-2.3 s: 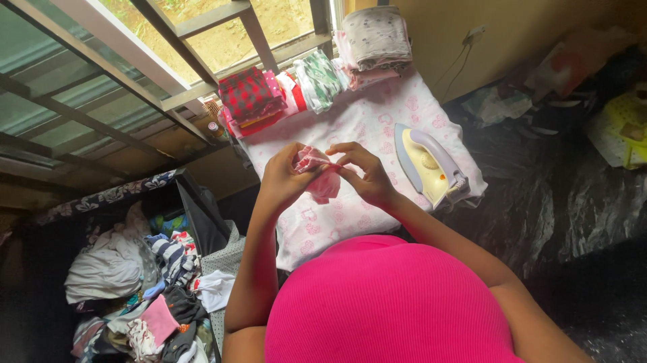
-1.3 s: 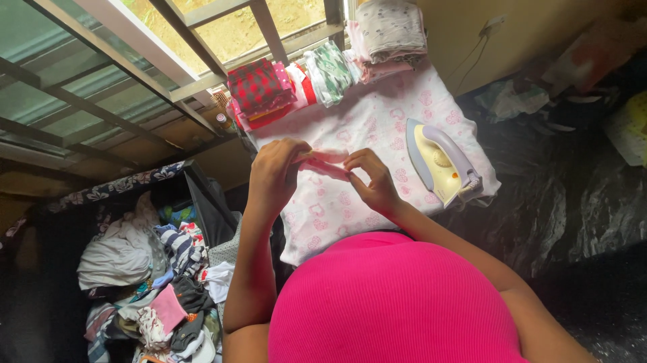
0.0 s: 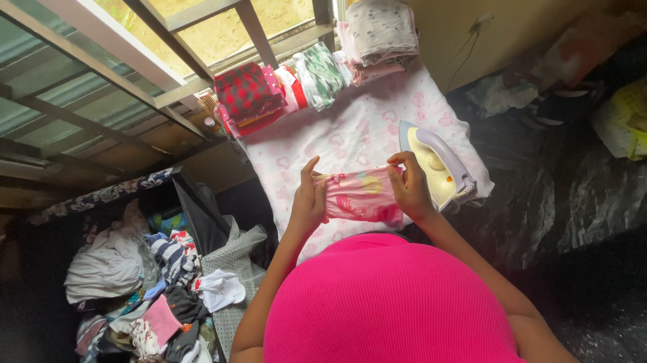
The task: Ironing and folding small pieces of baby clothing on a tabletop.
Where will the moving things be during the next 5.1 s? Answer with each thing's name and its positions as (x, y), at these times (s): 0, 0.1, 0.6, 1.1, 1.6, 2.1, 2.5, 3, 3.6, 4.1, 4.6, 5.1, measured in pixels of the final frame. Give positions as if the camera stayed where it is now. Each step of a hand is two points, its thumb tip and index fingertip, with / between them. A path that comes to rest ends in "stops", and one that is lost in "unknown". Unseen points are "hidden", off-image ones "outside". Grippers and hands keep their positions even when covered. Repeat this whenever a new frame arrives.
pink patterned baby shorts: (361, 197) (361, 196) (346, 171) (347, 165) (347, 159) (342, 157) (343, 157) (346, 165) (344, 171) (340, 170) (345, 165) (351, 160)
left hand: (322, 179)/(313, 157) (325, 176)/(317, 152) (314, 149)/(310, 129) (345, 177)/(348, 168) (348, 179)/(352, 170) (372, 188)/(372, 178) (369, 193)/(366, 183) (364, 212)/(366, 205) (359, 221)/(362, 217) (361, 227)/(367, 220) (341, 180)/(348, 167) (346, 170)/(344, 145)
right hand: (390, 169)/(391, 163) (389, 167)/(390, 160) (366, 147)/(371, 142) (370, 219)/(377, 199) (382, 191)/(385, 189) (382, 183)/(388, 179) (371, 203)/(383, 175) (392, 198)/(383, 195) (365, 154)/(371, 150) (355, 164)/(362, 143) (349, 187)/(357, 161) (340, 197)/(348, 165)

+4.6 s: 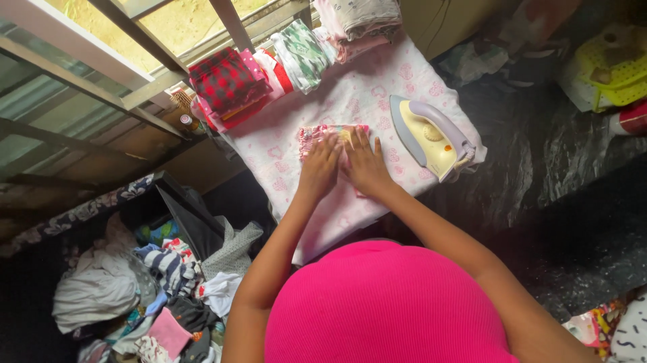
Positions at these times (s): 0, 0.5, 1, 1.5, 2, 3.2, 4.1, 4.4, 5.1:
cream and lavender iron: (432, 136) (432, 136) (432, 136) (432, 136) (421, 135) (371, 175) (354, 173) (355, 173) (383, 194)
left hand: (335, 160)/(341, 145) (337, 149)/(333, 124) (336, 149)/(333, 122) (328, 144)/(327, 118) (314, 129)/(301, 130) (313, 132)/(301, 137) stops
right hand: (343, 166)/(348, 138) (335, 177)/(340, 144) (336, 172)/(350, 139) (399, 131)/(408, 106) (412, 125)/(407, 104) (364, 165)/(356, 147) (348, 169)/(336, 153) (350, 170)/(337, 152) (391, 199)/(368, 187)

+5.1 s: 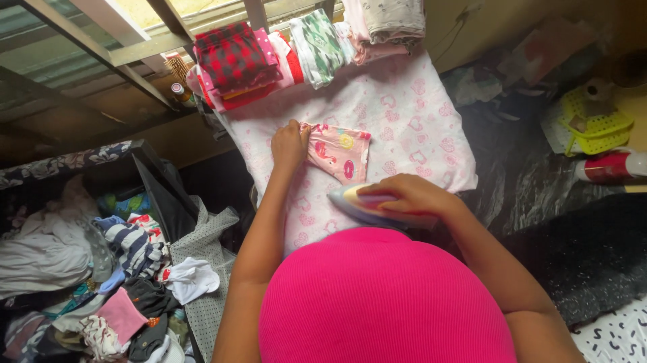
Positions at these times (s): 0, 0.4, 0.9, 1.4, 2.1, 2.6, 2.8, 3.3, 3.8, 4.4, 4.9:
pink patterned baby shorts: (339, 152) (328, 157) (333, 158) (339, 156) (334, 152) (342, 107) (341, 149) (340, 161) (338, 158) (347, 163) (345, 152)
cream and lavender iron: (378, 205) (366, 166) (368, 151) (413, 159) (422, 157) stops
left hand: (308, 129)/(296, 132) (309, 129)/(296, 132) (308, 129)/(295, 132) (307, 127)/(296, 131) (311, 137)/(309, 126) (305, 118)/(303, 108) (300, 165)/(306, 158) (299, 186)/(305, 181) (334, 187)/(338, 166) (345, 174)/(352, 151) (354, 183)/(365, 168)
right hand: (384, 211)/(362, 195) (360, 163)/(348, 142) (364, 137)/(361, 118) (406, 142)/(405, 120) (361, 141)/(356, 132) (382, 117)/(384, 112) (372, 157)/(370, 154) (373, 183)/(369, 181) (340, 187)/(346, 151) (344, 118)/(351, 112) (347, 108)/(352, 105)

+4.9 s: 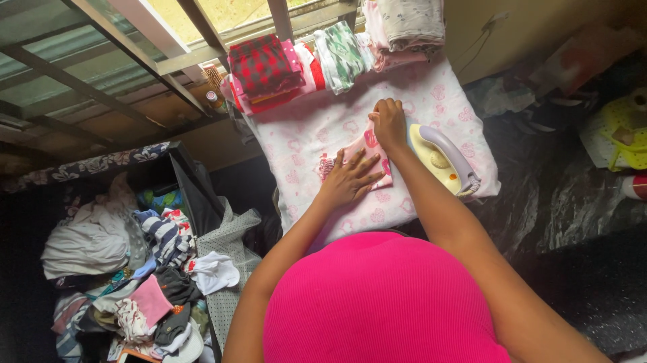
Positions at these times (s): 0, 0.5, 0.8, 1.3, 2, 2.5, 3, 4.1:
pink patterned baby shorts: (366, 156) (351, 164) (357, 162) (349, 162) (358, 157) (359, 161) (355, 153) (349, 166)
cream and lavender iron: (442, 161) (442, 161) (442, 161) (442, 161) (442, 161) (425, 162) (363, 184) (380, 178)
left hand: (373, 188)/(384, 173) (371, 192)/(374, 184) (374, 191)/(383, 175) (371, 198)/(377, 175) (372, 200)/(382, 173) (328, 156)/(319, 147) (330, 158)/(320, 154) (333, 161)/(320, 156)
right hand: (370, 114)/(376, 112) (347, 146)/(359, 118) (349, 129)/(359, 102) (366, 151)/(374, 126) (385, 128)/(397, 98) (421, 151)/(421, 128) (361, 176)/(354, 154) (382, 171)/(384, 148)

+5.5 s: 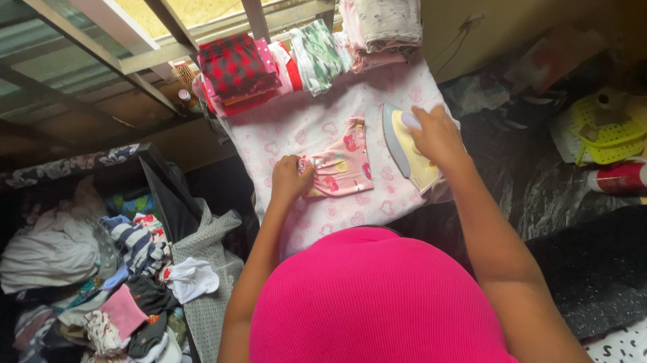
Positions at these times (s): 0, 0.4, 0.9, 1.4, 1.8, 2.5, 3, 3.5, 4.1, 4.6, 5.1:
pink patterned baby shorts: (341, 166) (341, 170) (330, 176) (330, 174) (329, 174) (339, 171) (343, 175) (335, 179) (340, 174) (330, 173) (326, 175)
cream and lavender iron: (412, 147) (420, 149) (420, 149) (420, 149) (420, 149) (420, 149) (420, 149) (420, 149) (420, 149) (409, 147) (370, 176)
left hand: (312, 166)/(298, 162) (314, 170)/(300, 167) (313, 168)/(300, 164) (312, 167)/(300, 163) (311, 166)/(299, 161) (340, 179)/(342, 173) (341, 169)/(348, 156) (320, 178)/(329, 165) (329, 179)/(337, 161) (301, 164)/(284, 149) (307, 163)/(294, 164)
right hand: (410, 131)/(414, 107) (361, 126)/(361, 110) (351, 172)/(354, 163) (347, 188)/(345, 172) (346, 183)/(348, 178) (353, 167)/(349, 158) (344, 158)/(343, 137) (359, 187)/(350, 179) (362, 202)/(354, 182) (410, 146)/(411, 117) (372, 182)/(366, 149)

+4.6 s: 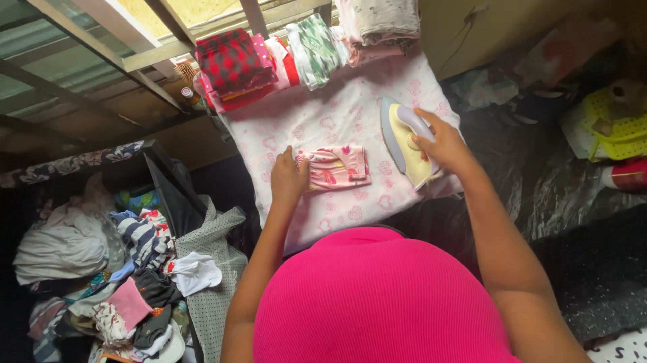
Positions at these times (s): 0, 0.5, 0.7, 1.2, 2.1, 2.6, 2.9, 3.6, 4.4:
pink patterned baby shorts: (336, 168) (331, 170) (327, 172) (336, 167) (345, 166) (345, 166) (337, 161) (357, 162) (342, 192)
cream and lavender iron: (412, 142) (373, 172) (366, 169) (374, 176) (409, 169) (372, 162) (365, 161) (411, 153) (421, 160)
left hand: (305, 160)/(288, 144) (312, 159)/(299, 160) (316, 161)/(300, 157) (334, 148)/(320, 137) (331, 145)/(320, 139) (337, 164)/(327, 148) (340, 159)/(328, 142) (349, 159)/(343, 154) (322, 164)/(344, 158)
right hand: (414, 140)/(416, 110) (375, 177)/(369, 145) (369, 170)/(362, 139) (374, 178)/(367, 147) (416, 179)/(413, 145) (368, 172)/(363, 143) (364, 169)/(359, 139) (413, 153)/(409, 125) (338, 172)/(343, 146)

